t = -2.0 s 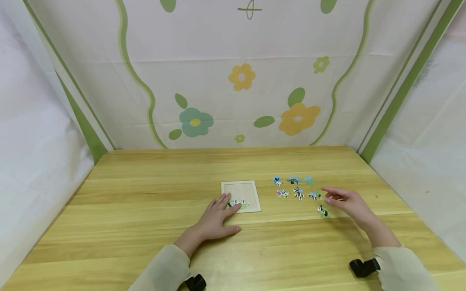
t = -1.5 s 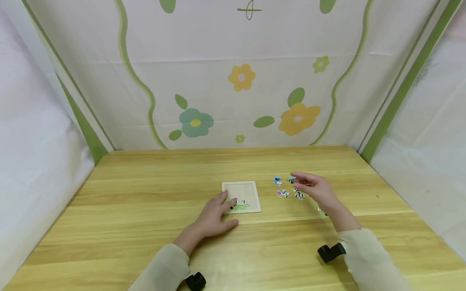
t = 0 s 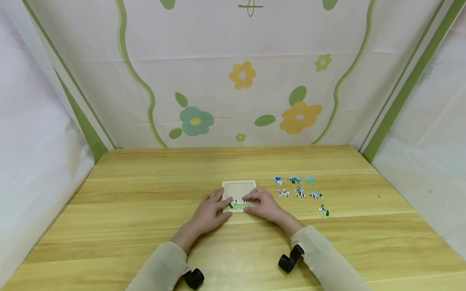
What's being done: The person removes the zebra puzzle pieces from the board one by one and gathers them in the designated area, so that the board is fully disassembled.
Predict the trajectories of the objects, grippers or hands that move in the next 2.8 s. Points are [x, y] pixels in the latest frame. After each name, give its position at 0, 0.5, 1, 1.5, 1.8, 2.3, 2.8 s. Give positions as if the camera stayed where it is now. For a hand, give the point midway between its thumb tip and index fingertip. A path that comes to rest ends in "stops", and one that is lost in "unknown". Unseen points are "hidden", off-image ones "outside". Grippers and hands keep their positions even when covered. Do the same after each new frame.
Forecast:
puzzle piece with zebra belly and grass: [241, 205] [241, 205] [242, 204] [242, 204] [242, 203] [242, 203] [249, 197]
right hand: [242, 206] [242, 208] [242, 207] [243, 205] [243, 205] [243, 205] [250, 199]

